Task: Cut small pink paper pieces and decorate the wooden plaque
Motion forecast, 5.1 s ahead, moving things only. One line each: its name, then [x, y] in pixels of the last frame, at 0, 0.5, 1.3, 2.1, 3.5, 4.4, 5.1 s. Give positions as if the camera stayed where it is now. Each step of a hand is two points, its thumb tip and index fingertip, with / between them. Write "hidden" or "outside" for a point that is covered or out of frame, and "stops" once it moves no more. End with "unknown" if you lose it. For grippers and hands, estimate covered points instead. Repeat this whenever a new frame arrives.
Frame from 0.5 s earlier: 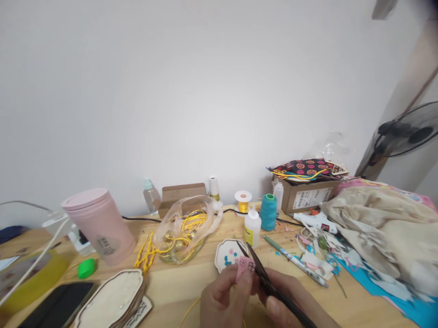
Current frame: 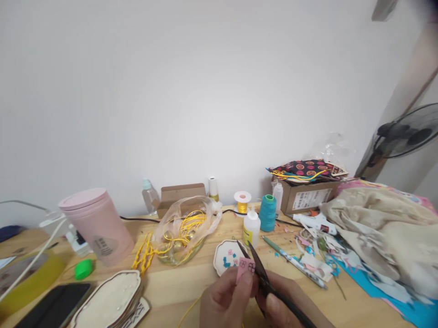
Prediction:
black scissors: [268, 287] [267, 287] [272, 290] [273, 292] stops
right hand: [268, 297]/[245, 297] [269, 296]/[256, 302] [265, 310]/[255, 302] [270, 319]/[259, 311] [275, 320]/[262, 319] [274, 325]/[264, 318] unknown

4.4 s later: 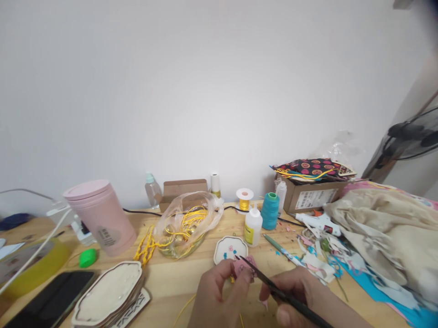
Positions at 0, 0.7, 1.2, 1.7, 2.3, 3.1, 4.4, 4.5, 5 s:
pink paper with drawn flowers: [245, 267] [246, 265] [246, 267] [246, 268] [245, 271] [246, 278] [247, 260] stops
left hand: [250, 260]/[254, 282] [256, 264]/[262, 288] [254, 264]/[256, 288] [255, 264]/[256, 287] [256, 266]/[258, 289] [256, 276]/[256, 298] [255, 270]/[258, 275] [255, 270]/[257, 277] [252, 272]/[254, 281]

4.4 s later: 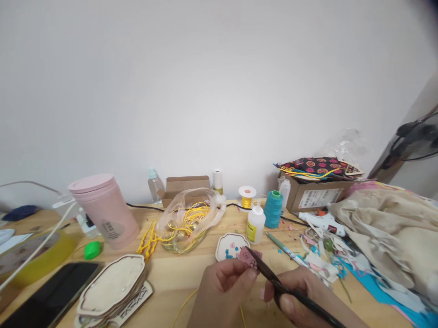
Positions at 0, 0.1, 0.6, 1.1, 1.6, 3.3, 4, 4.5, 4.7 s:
black scissors: [280, 287] [279, 287] [278, 290] [278, 290] [278, 293] [273, 287] [278, 293] [281, 296] [281, 290]
pink paper with drawn flowers: [249, 257] [249, 257] [249, 258] [249, 259] [249, 259] [247, 257] [249, 263] [249, 268] [247, 258]
left hand: [258, 267]/[260, 272] [257, 267]/[259, 275] [255, 269]/[257, 278] [254, 266]/[254, 273] [252, 266]/[256, 280] [251, 261]/[257, 280] [253, 271]/[259, 278] [252, 279]/[258, 285] [249, 267]/[254, 276]
right hand: [277, 298]/[267, 312] [276, 298]/[267, 313] [273, 304]/[273, 318] [271, 303]/[276, 320] [276, 315]/[281, 322] [269, 303]/[268, 313] [276, 317]/[277, 321] [280, 324]/[281, 326] [277, 310]/[279, 322]

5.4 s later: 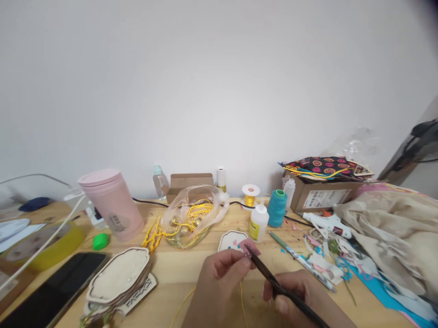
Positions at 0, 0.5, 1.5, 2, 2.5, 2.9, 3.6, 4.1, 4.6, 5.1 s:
black scissors: [277, 286] [278, 288] [279, 293] [282, 296] [280, 283] [275, 285] [278, 290] [280, 291] stops
pink paper with drawn flowers: [249, 249] [251, 254] [255, 264] [256, 268] [262, 250] [261, 252] [259, 261] [261, 268] stops
left hand: [255, 256]/[257, 272] [252, 263]/[257, 275] [254, 274]/[261, 280] [255, 277]/[262, 286] [256, 262]/[260, 265] [258, 258]/[259, 265] [253, 263]/[255, 274] [253, 269]/[250, 278] [254, 266]/[254, 270] [255, 267]/[257, 277]

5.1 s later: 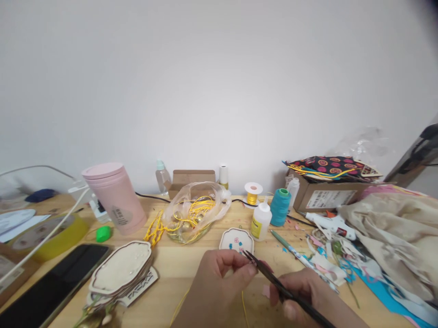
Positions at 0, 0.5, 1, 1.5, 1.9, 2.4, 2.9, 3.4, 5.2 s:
black scissors: [283, 292] [284, 292] [283, 292] [279, 289] [280, 289] [279, 291] [278, 289] [277, 289] [286, 271]
pink paper with drawn flowers: [263, 267] [264, 269] [263, 267] [262, 261] [263, 261] [261, 263] [261, 262] [262, 261] [230, 283]
left hand: [257, 264]/[259, 275] [258, 269]/[257, 278] [258, 267]/[259, 273] [260, 265]/[265, 272] [258, 266]/[264, 275] [256, 269]/[263, 276] [257, 266]/[261, 274] [257, 266]/[263, 274] [225, 266]/[223, 268]
right hand: [281, 312]/[287, 319] [278, 313]/[288, 320] [280, 313]/[286, 319] [277, 304]/[277, 319] [279, 312]/[277, 318] [274, 310]/[276, 317] [274, 306]/[281, 320] [275, 303]/[280, 319] [277, 269]/[285, 298]

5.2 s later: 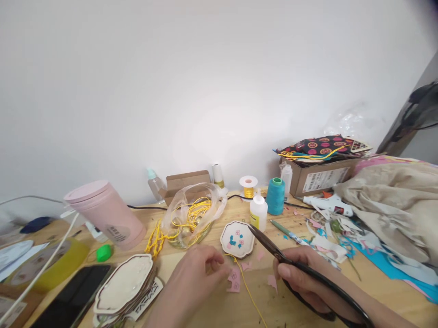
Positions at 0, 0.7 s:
black scissors: [284, 261] [292, 274]
left hand: [227, 265]/[226, 266] [245, 277]/[243, 285]
right hand: [274, 261]/[286, 287] [270, 279]/[269, 271]

